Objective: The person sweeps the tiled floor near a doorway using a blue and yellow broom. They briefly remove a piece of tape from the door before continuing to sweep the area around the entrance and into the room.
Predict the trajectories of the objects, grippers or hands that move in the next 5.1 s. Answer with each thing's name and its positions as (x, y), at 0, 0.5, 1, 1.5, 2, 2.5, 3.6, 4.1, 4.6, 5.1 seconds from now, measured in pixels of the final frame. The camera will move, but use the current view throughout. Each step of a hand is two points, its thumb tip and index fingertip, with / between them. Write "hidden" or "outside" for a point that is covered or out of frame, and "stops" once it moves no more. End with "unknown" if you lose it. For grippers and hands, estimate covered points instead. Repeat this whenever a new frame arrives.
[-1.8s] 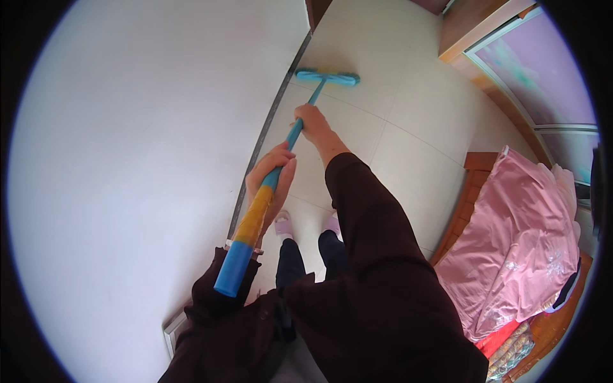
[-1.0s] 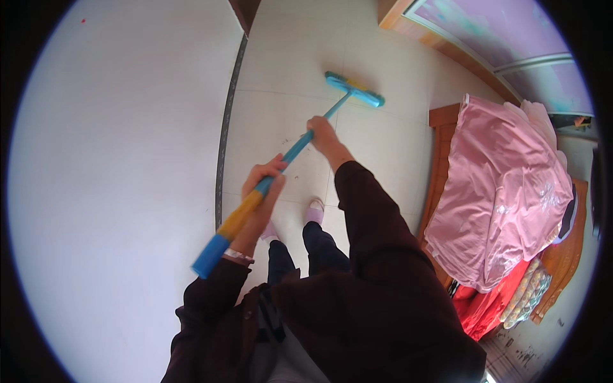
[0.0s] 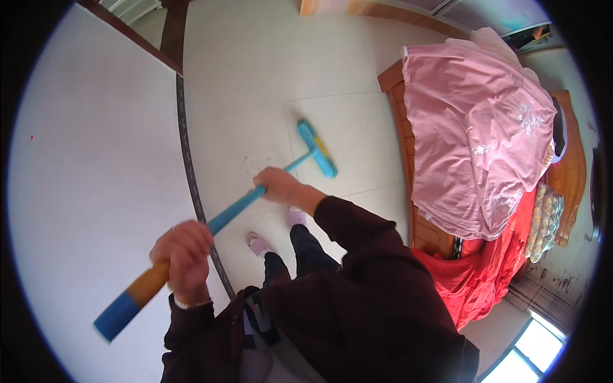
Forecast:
blue and yellow broom: (253, 195) (339, 167) (266, 212) (345, 119) (304, 62) (258, 46) (242, 246) (265, 218) (256, 258) (236, 238)
left hand: (186, 254)/(192, 264) (312, 202)/(308, 205) (210, 290)/(205, 290) (316, 83)/(314, 89) (251, 21)/(250, 27) (220, 42)/(220, 45) (245, 311)/(268, 310) (262, 296)/(272, 302) (258, 363)/(260, 360) (201, 302)/(207, 313)
right hand: (260, 188)/(265, 186) (328, 160)/(340, 159) (268, 193)/(275, 192) (341, 125)/(345, 130) (301, 87)/(304, 88) (262, 68)/(264, 68) (246, 229)/(245, 223) (278, 189)/(273, 183) (262, 230)/(263, 225) (252, 215)/(255, 209)

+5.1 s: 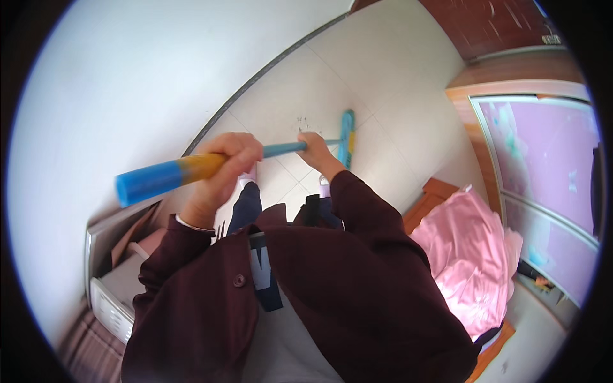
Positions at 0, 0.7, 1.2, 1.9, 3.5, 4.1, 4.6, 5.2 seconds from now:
blue and yellow broom: (292, 147) (260, 135) (264, 145) (273, 138) (386, 101) (419, 124) (472, 124) (481, 58)
left hand: (250, 154)/(236, 168) (234, 77)/(214, 94) (244, 88)/(212, 95) (225, 147)/(208, 147) (432, 106)/(427, 102) (471, 148)/(461, 134) (491, 125)/(492, 123) (528, 49)/(516, 47)
right hand: (295, 148)/(301, 147) (271, 136)/(272, 144) (267, 137)/(270, 147) (281, 140)/(286, 141) (347, 101)/(354, 106) (385, 121)/(390, 120) (451, 122)/(454, 127) (442, 61)/(444, 66)

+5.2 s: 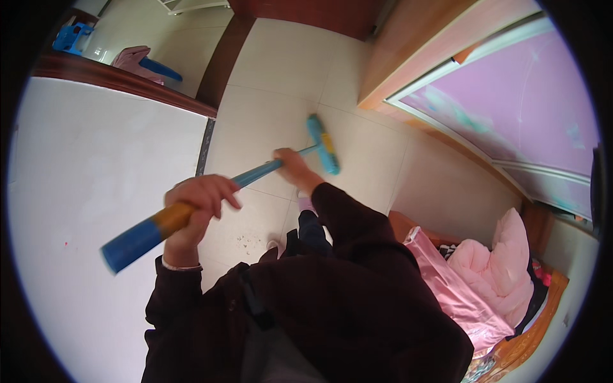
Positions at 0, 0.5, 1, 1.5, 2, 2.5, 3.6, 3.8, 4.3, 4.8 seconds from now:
blue and yellow broom: (268, 168) (252, 144) (190, 244) (199, 251) (197, 305) (215, 338) (233, 358) (227, 349) (225, 349) (216, 352)
left hand: (208, 221)/(212, 215) (232, 192)/(223, 193) (172, 295)/(168, 296) (196, 291)/(195, 299) (193, 344)/(197, 351) (210, 372)/(218, 379) outside (225, 369)/(231, 372) (213, 365)/(221, 371) (207, 364)/(214, 370)
right hand: (268, 164)/(278, 163) (255, 141)/(266, 134) (207, 236)/(214, 229) (213, 231)/(215, 229) (211, 280)/(212, 278) (227, 313)/(225, 311) (242, 332)/(240, 333) (237, 334)/(235, 333) (241, 334)/(236, 332) (229, 339)/(225, 337)

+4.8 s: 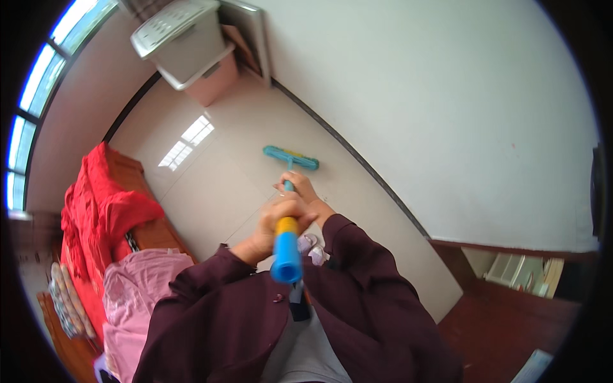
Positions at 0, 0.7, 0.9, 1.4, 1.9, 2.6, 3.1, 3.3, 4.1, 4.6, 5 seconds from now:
blue and yellow broom: (288, 188) (380, 253) (375, 238) (432, 288) (465, 311) (508, 278) (515, 261) (511, 265) (521, 265) (521, 271) (520, 265)
left hand: (315, 214)/(299, 219) (375, 261)/(377, 255) (388, 251)/(379, 243) (448, 319)/(450, 305) (488, 335)/(495, 327) (514, 301)/(518, 295) (518, 283)/(521, 278) (515, 287)/(517, 281) (530, 290)/(532, 285) (541, 286)/(541, 285) (533, 294)/(535, 290)
right hand: (277, 187)/(284, 185) (373, 249)/(374, 251) (360, 230)/(361, 233) (415, 270)/(414, 276) (442, 294)/(442, 297) (492, 267)/(495, 271) (506, 253)/(509, 253) (501, 258)/(504, 258) (509, 255)/(508, 257) (499, 262)/(500, 265) (500, 248)/(502, 252)

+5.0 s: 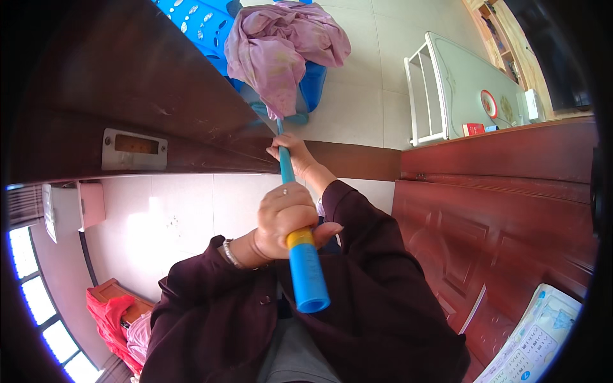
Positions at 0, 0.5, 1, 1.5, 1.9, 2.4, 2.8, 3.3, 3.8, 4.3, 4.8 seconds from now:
blue and yellow broom: (285, 162) (296, 155) (271, 158) (281, 164) (305, 176) (315, 199) (307, 187) (373, 175) (362, 176) (350, 175) (353, 151)
left hand: (338, 225)/(313, 221) (325, 225)/(315, 229) (297, 214)/(277, 207) (311, 211)/(296, 209) (318, 255)/(297, 250) (325, 267)/(306, 260) (329, 261)/(310, 257) (371, 222)/(364, 217) (370, 244)/(349, 231) (363, 212)/(346, 204) (364, 181)/(356, 179)
right hand: (269, 150)/(279, 151) (285, 136)/(293, 137) (266, 147)/(271, 143) (268, 157)/(275, 152) (296, 164)/(310, 162) (305, 182)/(314, 186) (294, 167)/(303, 171) (368, 158)/(371, 162) (348, 160)/(355, 166) (335, 170)/(339, 173) (338, 147)/(347, 149)

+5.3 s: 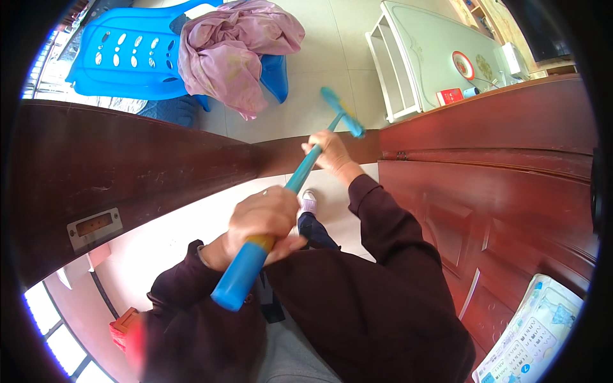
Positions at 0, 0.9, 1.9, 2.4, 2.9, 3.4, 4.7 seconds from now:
blue and yellow broom: (308, 163) (261, 187) (234, 292) (251, 269) (305, 295) (279, 309) (283, 308)
left hand: (300, 238)/(288, 235) (295, 268)/(273, 268) (198, 356)/(189, 353) (205, 322)/(202, 319) (265, 328)/(264, 327) (235, 379)/(230, 368) (242, 366)/(234, 358)
right hand: (305, 149)/(314, 150) (254, 171)/(265, 169) (250, 250)/(259, 252) (259, 238)/(269, 240) (314, 270)/(317, 275) (280, 269)/(284, 272) (284, 273)/(288, 275)

